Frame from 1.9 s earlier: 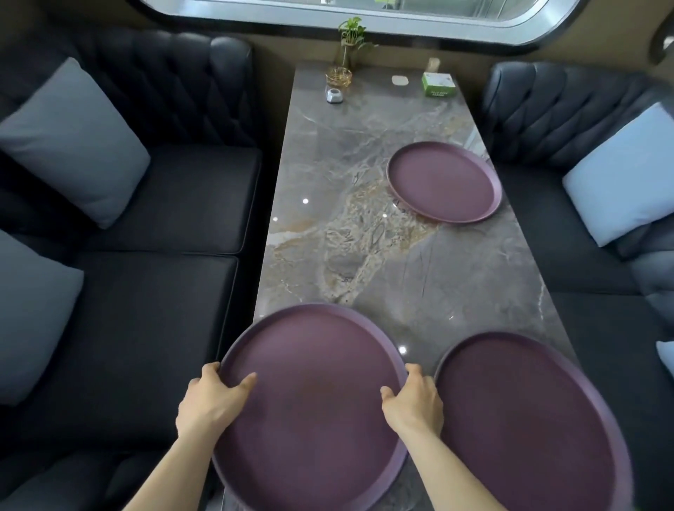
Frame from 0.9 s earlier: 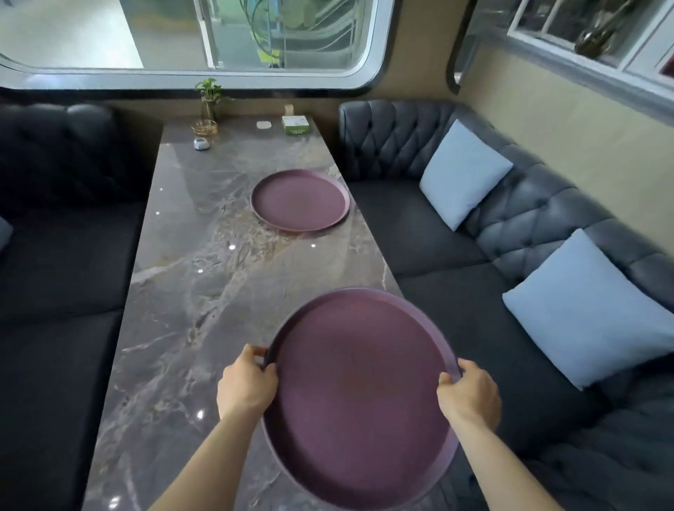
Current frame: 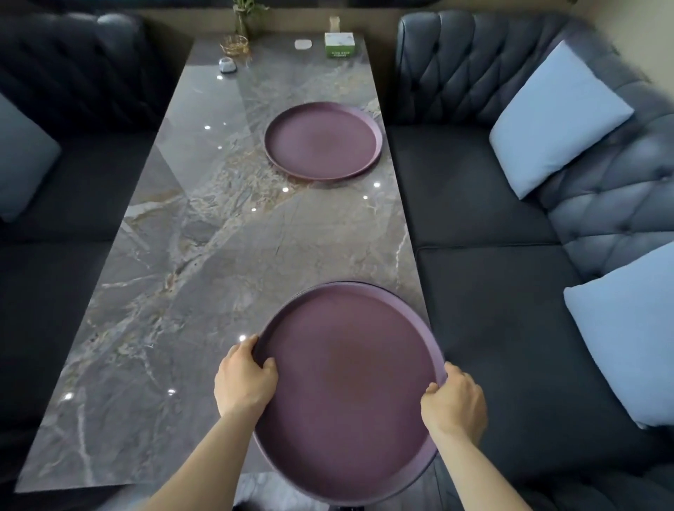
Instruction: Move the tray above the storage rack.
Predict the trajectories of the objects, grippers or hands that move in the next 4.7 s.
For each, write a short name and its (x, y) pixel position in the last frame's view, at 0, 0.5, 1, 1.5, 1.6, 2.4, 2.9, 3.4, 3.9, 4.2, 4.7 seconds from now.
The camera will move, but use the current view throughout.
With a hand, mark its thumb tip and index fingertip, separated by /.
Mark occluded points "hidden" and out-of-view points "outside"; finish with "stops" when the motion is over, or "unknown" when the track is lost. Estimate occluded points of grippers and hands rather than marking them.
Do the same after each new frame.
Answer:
round purple tray: (349, 393) (346, 389) (350, 379) (418, 251) (426, 234) (405, 204) (363, 154) (339, 142) (333, 141) (333, 144) (334, 151)
left hand: (269, 359)/(257, 336) (271, 355)/(254, 331) (258, 332)/(265, 319) (313, 232)/(310, 220) (321, 223)/(316, 211) (292, 200)/(287, 187) (288, 153)/(283, 147) (284, 153)/(275, 146) (283, 153)/(267, 144) (287, 154)/(264, 150) (289, 168)/(272, 170)
right hand: (435, 386)/(449, 367) (429, 395)/(445, 384) (465, 403)/(459, 379) (518, 232)/(509, 220) (523, 208)/(512, 198) (496, 163)/(480, 155) (419, 124)/(411, 123) (384, 115)/(379, 109) (374, 118)/(370, 112) (370, 120)/(371, 123) (371, 125)/(371, 124)

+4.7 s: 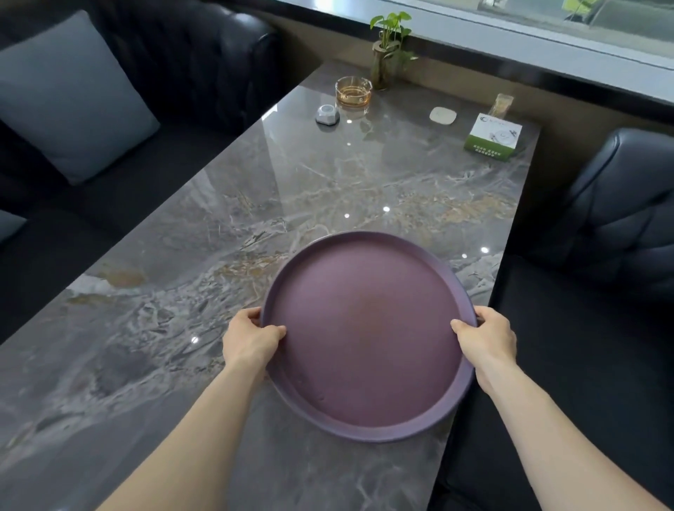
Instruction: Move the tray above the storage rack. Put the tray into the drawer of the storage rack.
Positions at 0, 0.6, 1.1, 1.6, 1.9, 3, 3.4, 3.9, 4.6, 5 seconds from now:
round purple tray: (369, 335) (224, 418) outside hidden hidden hidden hidden hidden hidden hidden
left hand: (285, 331)/(266, 315) (78, 437)/(67, 405) outside unknown
right hand: (455, 321)/(458, 316) (351, 372)/(351, 367) outside unknown

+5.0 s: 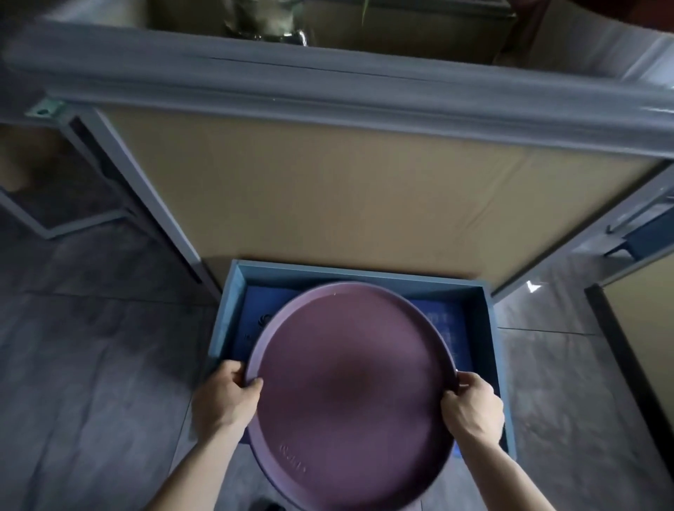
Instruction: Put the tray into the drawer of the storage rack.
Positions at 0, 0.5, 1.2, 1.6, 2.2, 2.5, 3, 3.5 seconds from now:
left hand: (261, 377)/(250, 374) (258, 380)/(246, 378) (270, 371)/(244, 359) (280, 366)/(251, 370) (286, 366)/(253, 362) (283, 367)/(251, 363) (315, 386)/(277, 341) (330, 405)/(297, 359)
right hand: (452, 398)/(450, 375) (448, 396)/(438, 386) (433, 387)/(444, 375) (424, 383)/(442, 383) (429, 390)/(441, 377) (427, 392)/(442, 380) (396, 410)/(423, 367) (392, 413)/(412, 375)

